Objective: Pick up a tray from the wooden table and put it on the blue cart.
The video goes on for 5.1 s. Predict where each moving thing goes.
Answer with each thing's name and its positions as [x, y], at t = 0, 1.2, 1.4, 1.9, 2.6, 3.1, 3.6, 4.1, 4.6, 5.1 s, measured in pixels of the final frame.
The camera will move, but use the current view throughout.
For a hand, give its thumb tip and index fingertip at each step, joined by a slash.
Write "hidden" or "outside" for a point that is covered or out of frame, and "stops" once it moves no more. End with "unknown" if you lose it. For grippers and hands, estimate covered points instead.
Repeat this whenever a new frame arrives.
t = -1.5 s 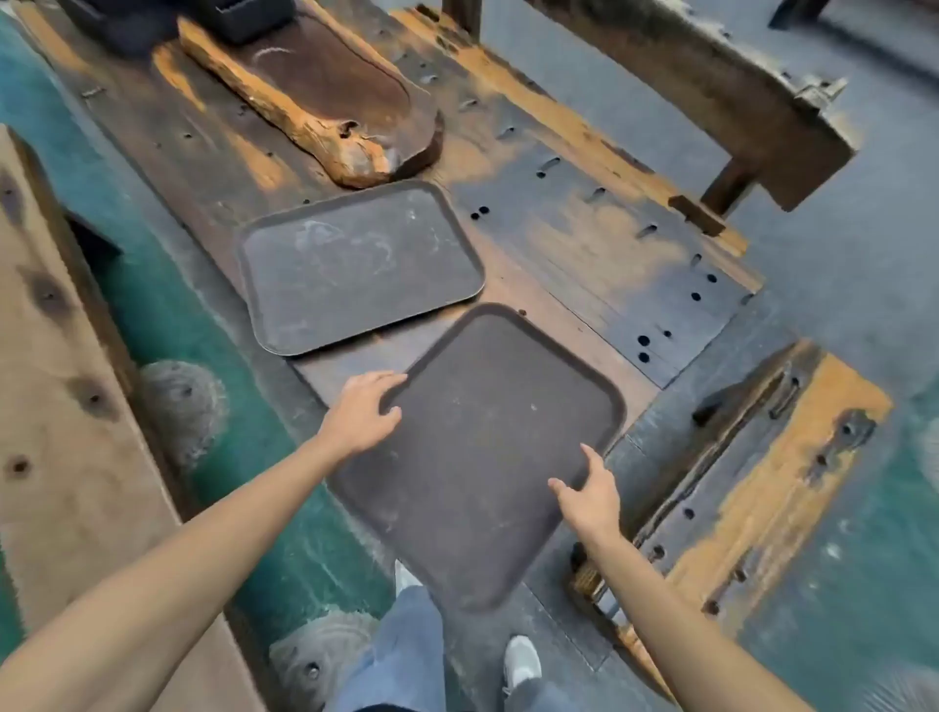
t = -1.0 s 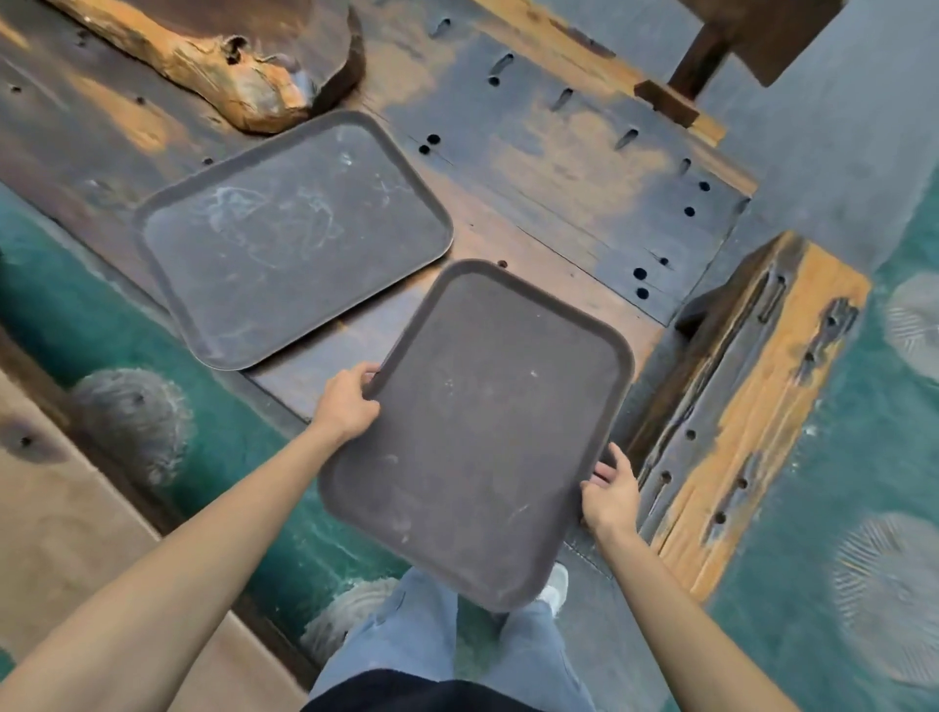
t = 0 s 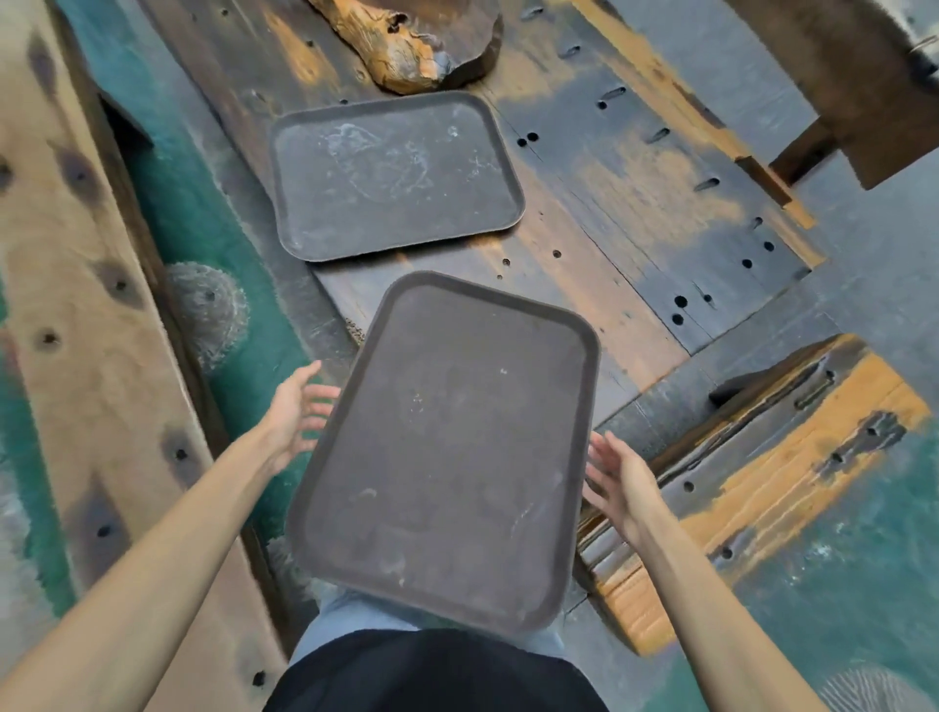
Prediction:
dark brown tray: [452, 440] outside outside outside outside outside outside outside outside outside
left hand: [322, 367]/[342, 399] outside outside unknown
right hand: [599, 438]/[580, 439] outside outside outside outside outside outside outside outside outside

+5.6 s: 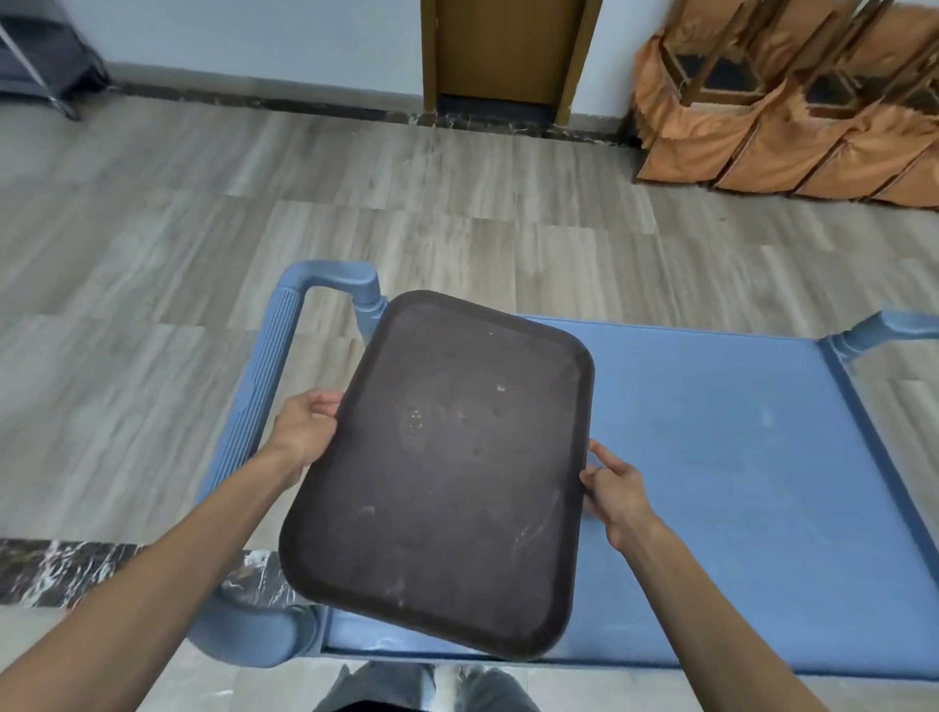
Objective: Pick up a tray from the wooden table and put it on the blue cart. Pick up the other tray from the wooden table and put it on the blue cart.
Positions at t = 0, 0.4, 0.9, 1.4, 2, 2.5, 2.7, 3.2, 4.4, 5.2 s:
left hand: [331, 422]/[344, 403] [342, 434]/[345, 399] [348, 475]/[327, 413] outside outside outside outside outside unknown
right hand: [592, 485]/[583, 445] [589, 476]/[588, 445] [464, 461]/[480, 397] [38, 578]/[44, 480] outside outside outside outside unknown

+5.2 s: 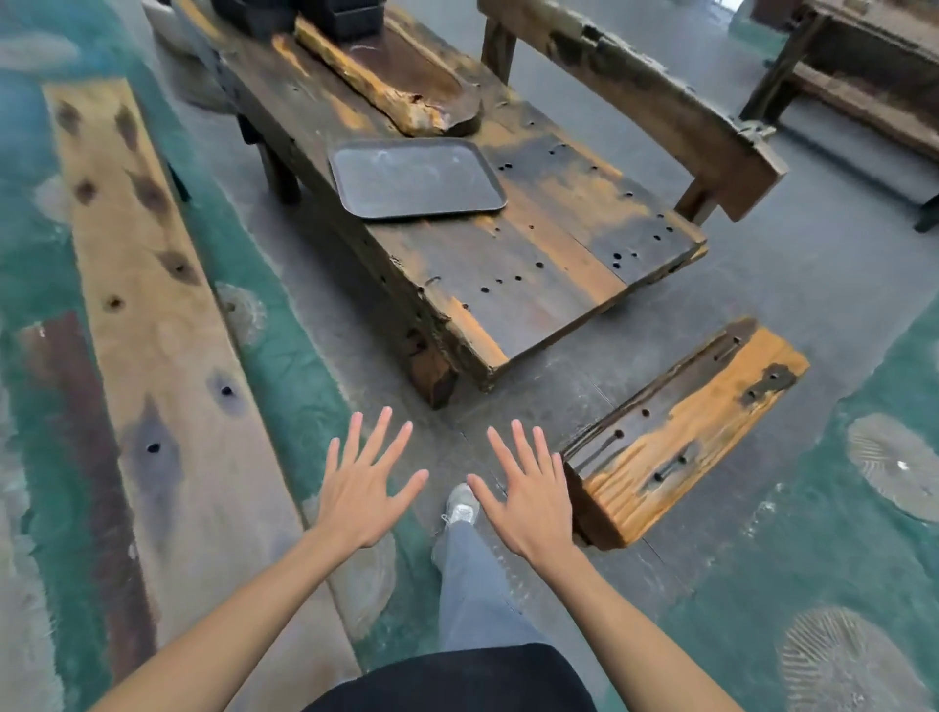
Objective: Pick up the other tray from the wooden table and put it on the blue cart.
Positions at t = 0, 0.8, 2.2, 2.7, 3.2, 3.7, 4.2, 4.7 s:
gray tray with white scuffs: [415, 178] [415, 178] [416, 179] [426, 184] [384, 189] [293, 240] [276, 409] outside
left hand: [421, 472]/[406, 423] [428, 228]/[414, 206] [388, 135]/[404, 133] [363, 147]/[379, 137] [297, 181]/[299, 159] [189, 247]/[188, 252] [114, 544]/[178, 517] outside
right hand: [474, 474]/[494, 427] [471, 252]/[484, 236] [442, 220]/[457, 216] [486, 219]/[496, 208] [465, 203]/[463, 185] [381, 217]/[351, 202] [282, 268]/[292, 306] [214, 512]/[245, 548]

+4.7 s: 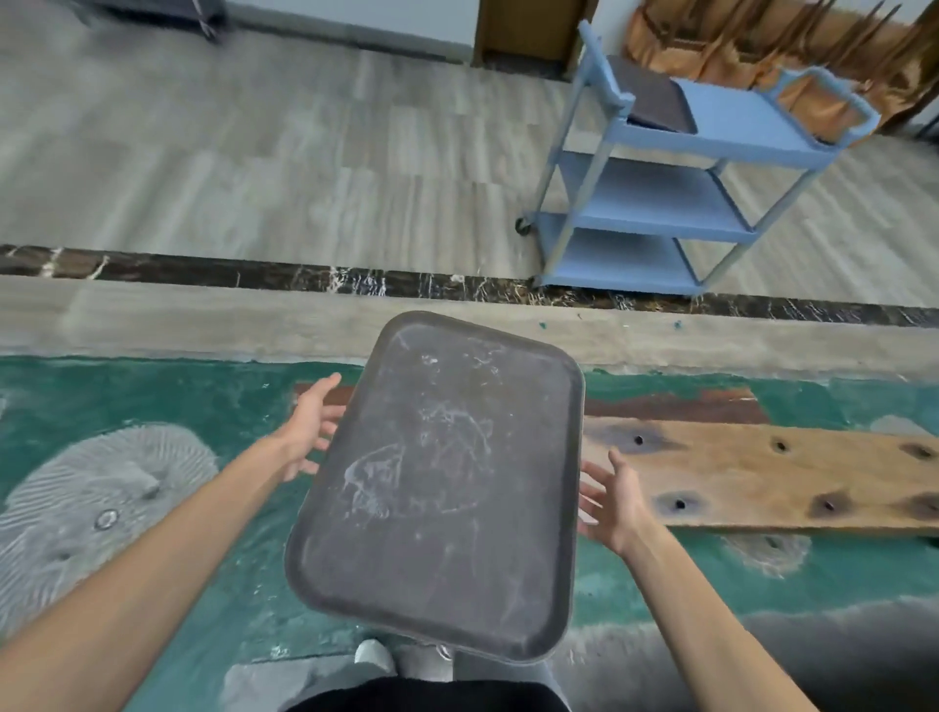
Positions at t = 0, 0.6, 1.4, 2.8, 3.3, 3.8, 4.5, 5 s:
gray tray with white scuffs: [446, 474] [301, 321] [379, 186] [679, 185] [752, 165] [777, 125] [772, 111] [759, 113]
left hand: [337, 373]/[358, 418] [196, 275]/[216, 310] [322, 142]/[329, 174] [652, 136]/[641, 162] [718, 118]/[707, 145] [739, 87]/[735, 103] [725, 90]/[729, 89] [713, 101]/[712, 100]
right hand: [606, 452]/[569, 465] [435, 294]/[408, 315] [482, 216]/[462, 229] [752, 231]/[729, 233] [829, 199]/[807, 202] [836, 147]/[826, 150] [821, 128]/[813, 126] [809, 123]/[803, 122]

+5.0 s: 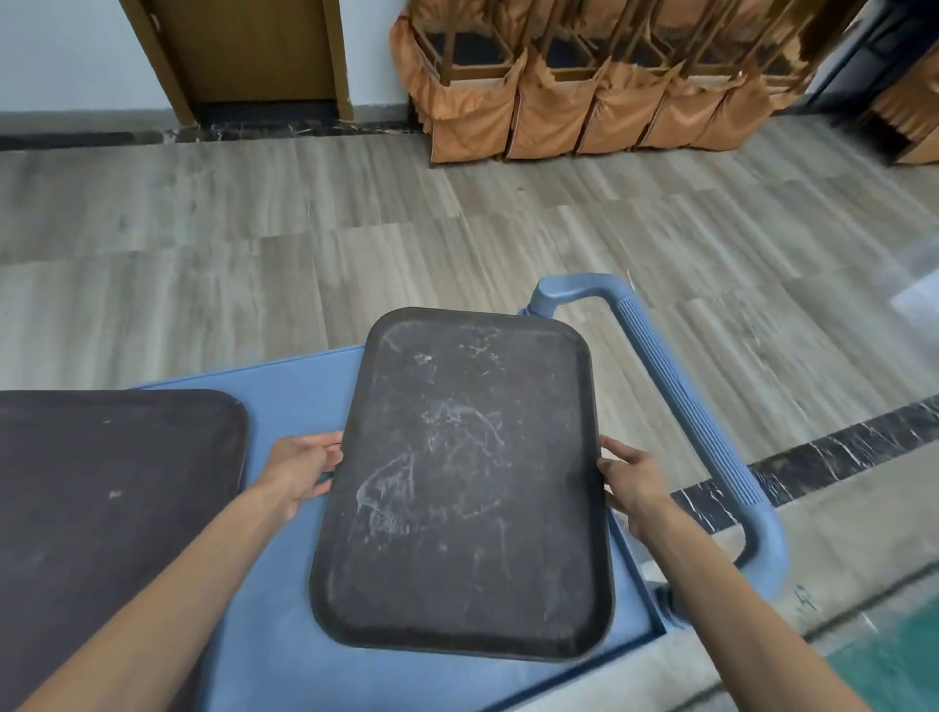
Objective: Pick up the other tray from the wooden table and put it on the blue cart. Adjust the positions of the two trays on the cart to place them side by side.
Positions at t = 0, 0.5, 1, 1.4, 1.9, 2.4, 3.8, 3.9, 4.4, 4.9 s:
dark brown tray: [66, 536] [66, 536] [66, 536] [66, 536] [66, 536] [55, 605] [93, 596] [85, 602] stops
left hand: [335, 460]/[344, 439] [336, 468]/[343, 445] [244, 567]/[236, 521] [69, 706]/[72, 629] outside outside outside outside outside outside
right hand: [606, 467]/[596, 441] [606, 467]/[596, 443] [525, 477]/[530, 440] [354, 538]/[345, 489] [141, 684]/[147, 623] outside/[180, 646] outside outside outside outside

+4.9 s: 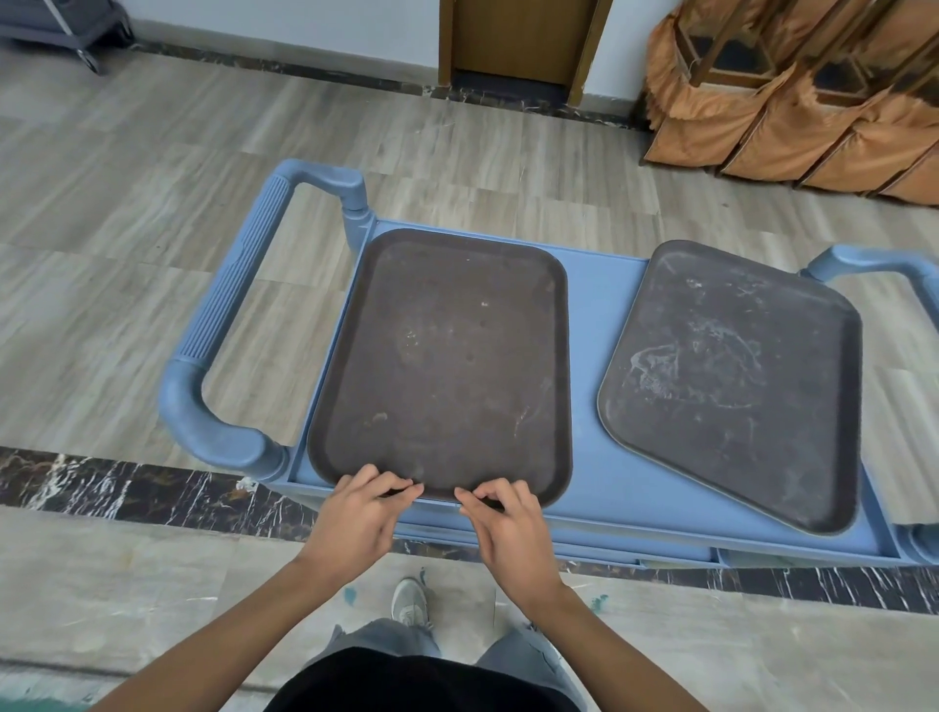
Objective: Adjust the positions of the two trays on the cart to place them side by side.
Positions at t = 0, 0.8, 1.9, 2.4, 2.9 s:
gray tray with white scuffs: [737, 376] [737, 376] [736, 386] [703, 390] [720, 384]
left hand: [389, 508]/[416, 493] [530, 449]/[539, 430] [611, 434]/[614, 392] [594, 469]/[592, 425] [708, 525]/[695, 511]
right hand: [474, 515]/[463, 492] [621, 481]/[617, 459] [856, 432]/[835, 410] [813, 424]/[802, 402] [769, 473]/[758, 457]

